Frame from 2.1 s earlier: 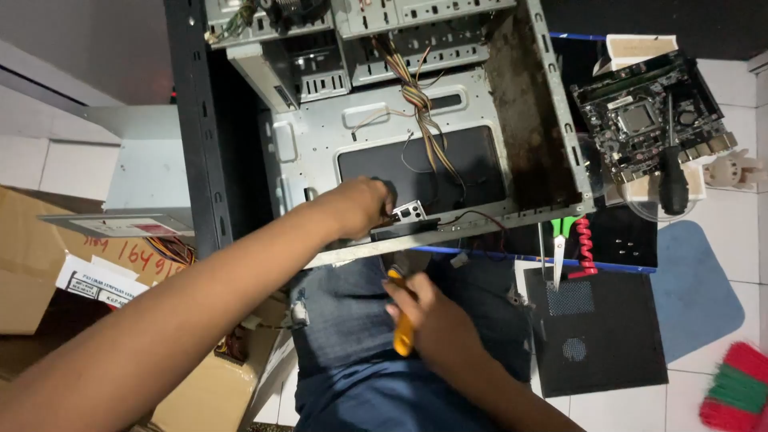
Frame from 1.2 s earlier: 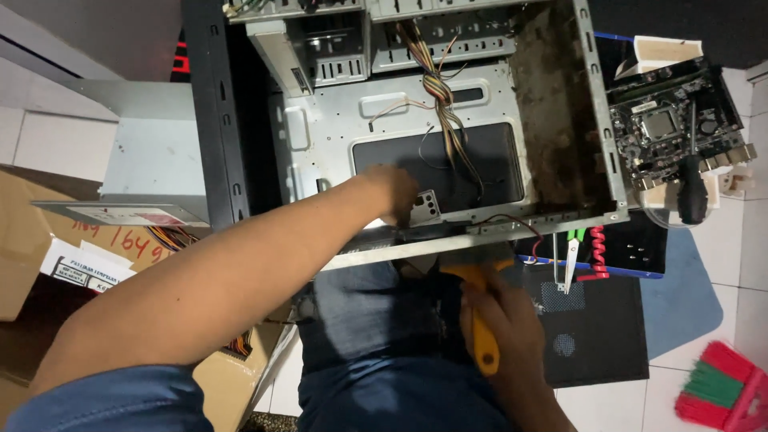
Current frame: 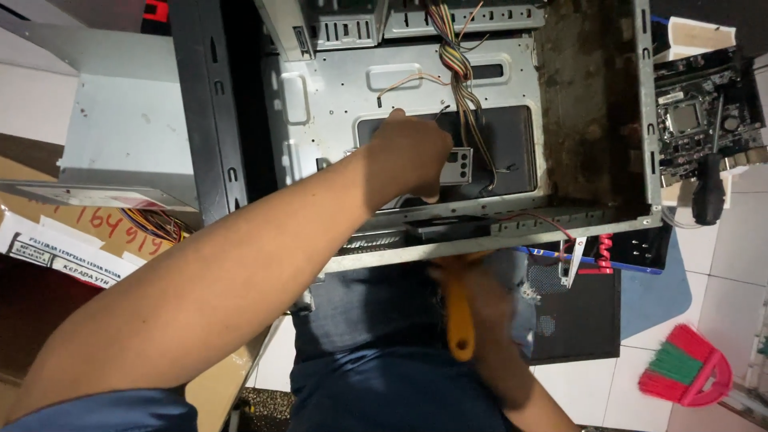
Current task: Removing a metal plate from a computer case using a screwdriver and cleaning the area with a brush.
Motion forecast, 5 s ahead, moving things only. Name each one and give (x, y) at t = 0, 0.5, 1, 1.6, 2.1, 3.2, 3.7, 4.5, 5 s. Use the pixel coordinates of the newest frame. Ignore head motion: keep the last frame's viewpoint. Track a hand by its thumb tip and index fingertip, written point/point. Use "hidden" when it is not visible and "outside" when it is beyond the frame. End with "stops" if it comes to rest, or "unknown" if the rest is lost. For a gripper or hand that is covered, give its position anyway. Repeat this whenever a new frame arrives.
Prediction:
orange-handled paint brush: (456, 276) (503, 276) (489, 280) (378, 317) (399, 283) (613, 204) (417, 158) (396, 179) (409, 152)
metal I/O shield plate: (451, 167) (454, 165) (456, 165) (456, 164) (453, 156) (425, 85) (410, 61) (408, 52) hidden
left hand: (429, 191)/(426, 169) (426, 193)/(422, 171) (426, 194)/(425, 173) (428, 190)/(426, 168) (426, 190)/(419, 162) (409, 130)/(395, 89) (384, 83)/(383, 50) (375, 56)/(379, 33) (379, 48)/(377, 9)
right hand: (428, 269)/(451, 282) (476, 262)/(484, 255) (468, 267)/(474, 276) (367, 331)/(363, 302) (387, 303)/(384, 271) (636, 162)/(605, 148) (435, 164)/(431, 167) (386, 203)/(376, 207) (390, 181)/(377, 185)

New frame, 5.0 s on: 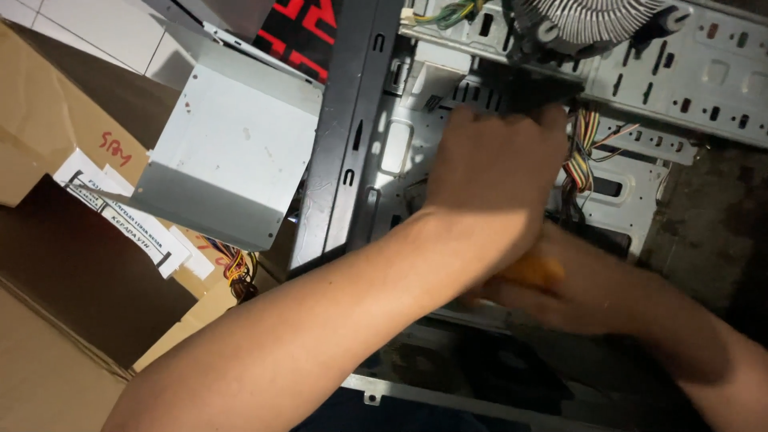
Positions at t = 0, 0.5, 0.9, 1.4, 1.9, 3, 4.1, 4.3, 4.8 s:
orange-handled paint brush: (522, 274) (501, 283) (494, 284) (518, 279) (547, 284) (682, 257) (713, 355) (626, 337) (574, 238)
metal I/O shield plate: hidden hidden hidden hidden (526, 199) (515, 198) (521, 197) (520, 186) (512, 166)
left hand: (524, 161)/(535, 124) (523, 165)/(532, 139) (524, 153)/(530, 124) (504, 162)/(513, 144) (490, 225)/(498, 179) (490, 229)/(496, 178) (498, 231)/(506, 173) (499, 211)/(502, 162) (492, 170)/(481, 146)
right hand: (494, 297)/(475, 293) (484, 294)/(470, 289) (470, 310)/(465, 308) (505, 301)/(476, 296) (562, 306)/(542, 304) (678, 282)/(694, 300) (723, 373)/(716, 362) (643, 345)/(624, 337) (563, 250)/(556, 238)

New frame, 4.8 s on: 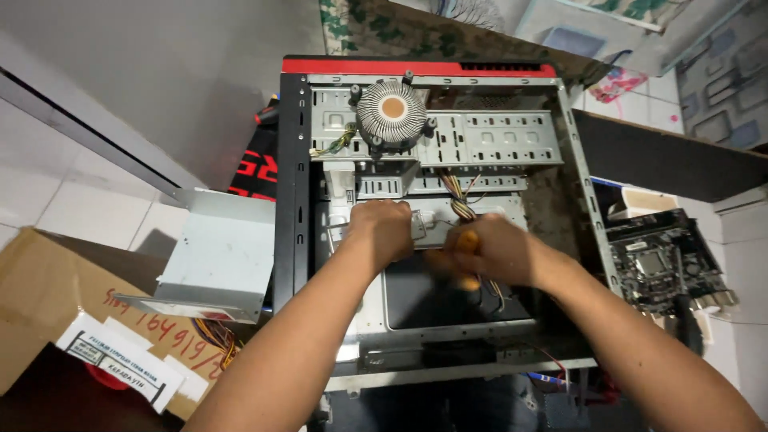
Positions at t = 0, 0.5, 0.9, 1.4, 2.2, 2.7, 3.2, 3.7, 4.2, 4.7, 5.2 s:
orange-handled paint brush: (461, 258) (494, 235) (518, 225) (508, 213) (467, 209) (454, 244) (444, 249) (529, 184) (529, 179) (494, 215) (503, 209)
metal I/O shield plate: (419, 228) (404, 228) (425, 277) (425, 298) (453, 270) (462, 316) (459, 317) (473, 307) (470, 315) (458, 247) (376, 259)
bundle of multicoloured cables: (461, 208) (461, 208) (461, 208) (461, 208) (461, 208) (461, 208) (461, 208) (461, 208) (461, 208) (430, 232) (404, 224)
left hand: (406, 234)/(396, 221) (396, 239)/(384, 214) (410, 304)/(408, 266) (401, 315)/(402, 296) (433, 292)/(432, 269) (449, 339)/(435, 318) (443, 336)/(434, 314) (460, 329)/(469, 293) (452, 328)/(452, 303) (438, 270)/(445, 251) (418, 306)/(418, 287)
right hand: (457, 268)/(452, 262) (496, 222)/(499, 227) (523, 186)/(538, 214) (518, 185)/(528, 205) (482, 224)/(476, 214) (458, 247)/(456, 242) (455, 246)/(452, 242) (515, 188)/(532, 207) (521, 188)/(536, 201) (493, 227)/(493, 223) (492, 223)/(510, 229)

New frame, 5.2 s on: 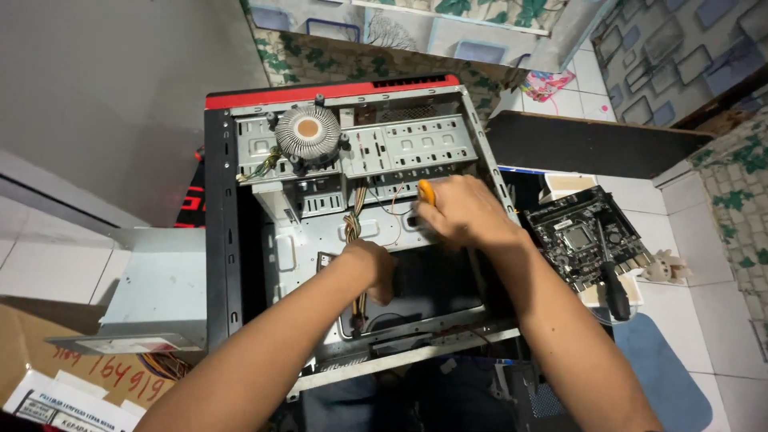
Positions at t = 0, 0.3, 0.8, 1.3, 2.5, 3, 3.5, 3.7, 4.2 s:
orange-handled paint brush: (427, 196) (433, 221) (420, 240) (375, 293) (377, 306) (671, 366) outside outside outside
metal I/O shield plate: (328, 263) (322, 263) (308, 254) (275, 242) hidden (378, 255) (427, 292) (426, 291) (426, 285)
bundle of multicoloured cables: (353, 227) (351, 221) (351, 214) (347, 207) (357, 215) (370, 220) stops
left hand: (373, 300)/(373, 283) (356, 299)/(354, 285) (358, 273)/(353, 262) (336, 233)/(333, 229) (343, 262)/(336, 250) (353, 274)/(340, 264) (400, 308)/(417, 275) (399, 304)/(407, 272) (397, 301)/(419, 252)
right hand: (418, 209)/(437, 213) (423, 233)/(443, 233) (412, 257)/(426, 251) (382, 287)/(382, 286) (394, 305)/(383, 302) outside/(757, 383) (615, 431)/(605, 431) (601, 427)/(589, 427) (589, 425)/(575, 428)

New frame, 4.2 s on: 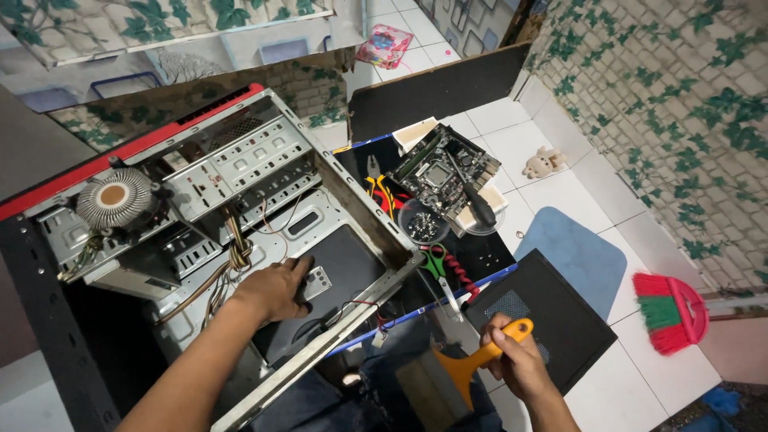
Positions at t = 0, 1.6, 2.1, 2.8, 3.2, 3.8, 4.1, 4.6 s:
orange-handled paint brush: (466, 366) (477, 318) (494, 287) (519, 286) (479, 294) (439, 345) (464, 322) (422, 359)
metal I/O shield plate: (312, 284) hidden hidden hidden (284, 291) stops
left hand: (304, 312)/(306, 256) (284, 273)/(291, 270) unknown
right hand: (496, 330)/(490, 338) (525, 342)/(511, 322) (529, 335)/(519, 312) (534, 334)/(516, 305) (498, 330)/(486, 325) (464, 374)/(454, 373) (480, 356)/(469, 355) (449, 382)/(441, 373)

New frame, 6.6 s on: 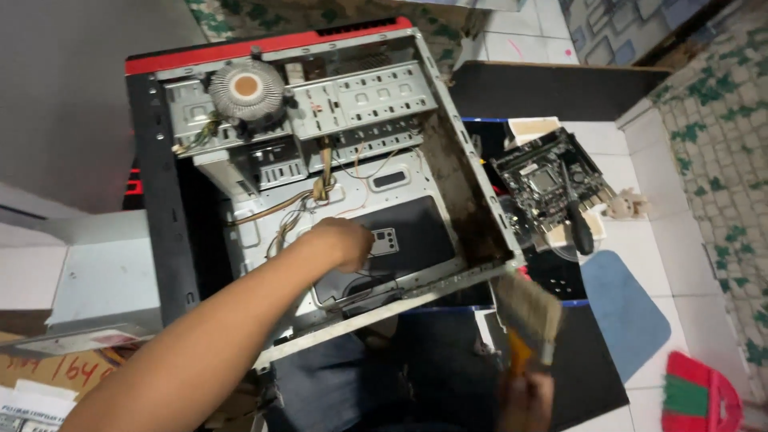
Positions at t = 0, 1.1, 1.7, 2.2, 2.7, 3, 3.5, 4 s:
orange-handled paint brush: (521, 346) (438, 345) (394, 371) (457, 377) (470, 365) (503, 371) (594, 357) (566, 370)
thin red and black fan wire: (360, 276) (373, 269) (373, 268) (379, 258) (383, 253) stops
left hand: (341, 258)/(347, 260) (344, 257)/(350, 260) (348, 256)/(353, 258) (352, 251)/(368, 246) (365, 245)/(369, 243) (356, 232)/(350, 230) (369, 209)/(365, 212) (378, 220)/(387, 208)
right hand: (507, 376)/(508, 378) (464, 390)/(463, 378) (442, 401)/(437, 393) (492, 388)/(486, 388) (511, 377)/(501, 376) (563, 383)/(551, 373) (683, 386)/(665, 385) (644, 357)/(615, 359)

